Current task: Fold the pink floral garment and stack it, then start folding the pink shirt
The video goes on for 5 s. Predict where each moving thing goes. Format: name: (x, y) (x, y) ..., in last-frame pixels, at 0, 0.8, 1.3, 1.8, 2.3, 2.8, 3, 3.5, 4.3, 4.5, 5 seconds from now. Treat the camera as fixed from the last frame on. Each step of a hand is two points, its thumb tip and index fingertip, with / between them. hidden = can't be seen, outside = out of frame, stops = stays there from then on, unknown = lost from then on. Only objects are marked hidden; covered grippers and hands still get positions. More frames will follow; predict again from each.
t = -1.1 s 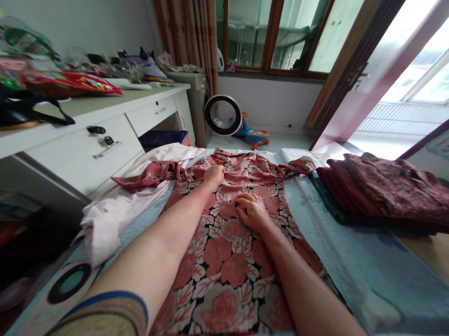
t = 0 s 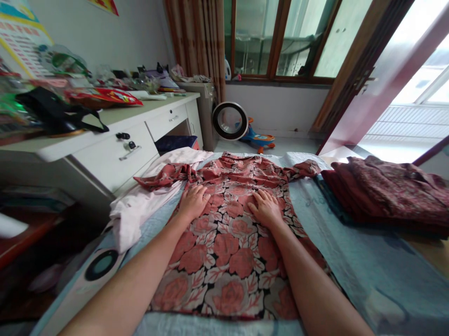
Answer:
left hand: (207, 195)/(207, 189) (200, 198)/(203, 197) (210, 203)/(212, 195) (193, 200)/(195, 194) (211, 212)/(212, 205) (205, 209)/(206, 200) (203, 209)/(203, 198) (204, 193)/(204, 189) (240, 186)/(237, 182) stops
right hand: (249, 203)/(252, 194) (249, 207)/(245, 202) (251, 203)/(252, 196) (262, 198)/(268, 195) (256, 203)/(254, 198) (256, 203)/(254, 197) (256, 203)/(255, 196) (255, 200)/(260, 195) (271, 198)/(276, 192) (271, 198)/(277, 192) (268, 182)/(265, 182)

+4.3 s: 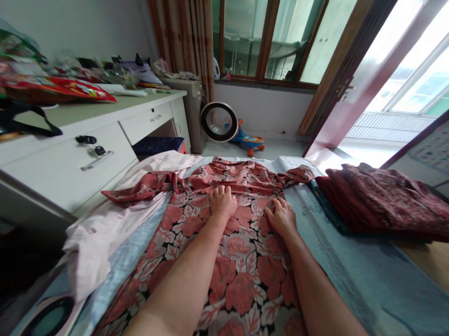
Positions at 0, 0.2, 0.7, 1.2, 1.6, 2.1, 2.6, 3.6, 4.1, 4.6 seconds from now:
pink floral garment: (224, 237) (224, 237) (224, 236) (224, 231) stops
right hand: (267, 207)/(272, 200) (267, 207)/(272, 200) (263, 190)/(260, 190) (235, 177)/(234, 175) (236, 169)/(232, 168) (258, 163)/(258, 163) (269, 164)/(268, 163) (278, 170)/(276, 168) unknown

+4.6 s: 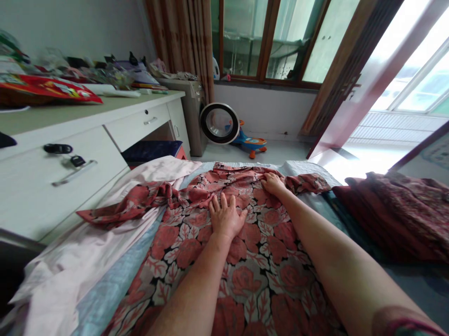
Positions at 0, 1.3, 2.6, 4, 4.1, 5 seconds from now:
pink floral garment: (227, 247) (230, 254) (230, 248) (229, 244) (229, 244) (228, 237)
left hand: (245, 210)/(232, 196) (227, 200)/(225, 197) (196, 187)/(197, 182) (200, 170)/(202, 166) (205, 168)/(207, 167) (216, 163)/(215, 163)
right hand: (262, 180)/(262, 177) (239, 202)/(234, 196) (229, 212)/(227, 203) stops

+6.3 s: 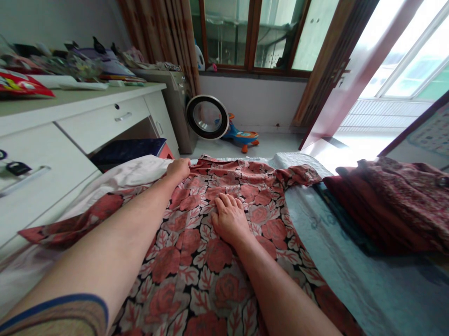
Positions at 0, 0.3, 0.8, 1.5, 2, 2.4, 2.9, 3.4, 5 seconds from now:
pink floral garment: (215, 240) (215, 239) (215, 238) (215, 238) (215, 240) (215, 245) (214, 249) stops
left hand: (187, 168)/(189, 166) (193, 163)/(194, 163) (194, 168)/(194, 166) (196, 163)/(198, 161) (175, 171)/(175, 170) unknown

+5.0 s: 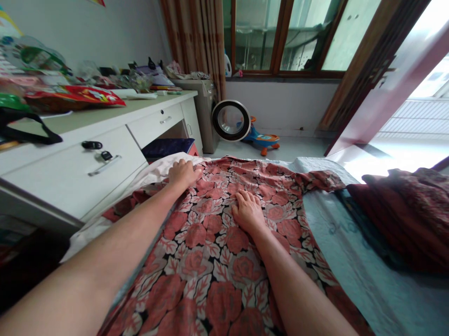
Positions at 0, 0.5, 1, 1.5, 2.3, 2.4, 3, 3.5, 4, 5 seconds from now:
pink floral garment: (234, 238) (234, 238) (234, 239) (234, 238) (234, 238) (234, 238) (235, 239) (235, 237) (233, 236) (232, 228)
right hand: (234, 204)/(233, 197) (234, 204)/(233, 197) (234, 204)/(233, 197) (234, 204)/(233, 197) (234, 204)/(233, 197) (234, 204)/(233, 197) (238, 202)/(235, 197) (255, 196)/(248, 197) (283, 196)/(279, 194) (262, 167)/(262, 166)

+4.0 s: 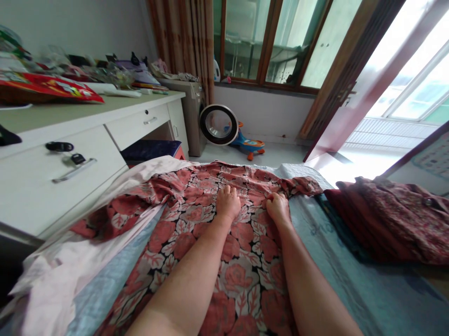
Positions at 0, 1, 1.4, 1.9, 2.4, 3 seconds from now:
pink floral garment: (222, 244) (221, 235) stops
right hand: (270, 201)/(267, 199) (250, 173)/(250, 172) (246, 170)/(251, 172) (247, 162)/(247, 162) (251, 171)/(253, 173) (246, 167)/(246, 167)

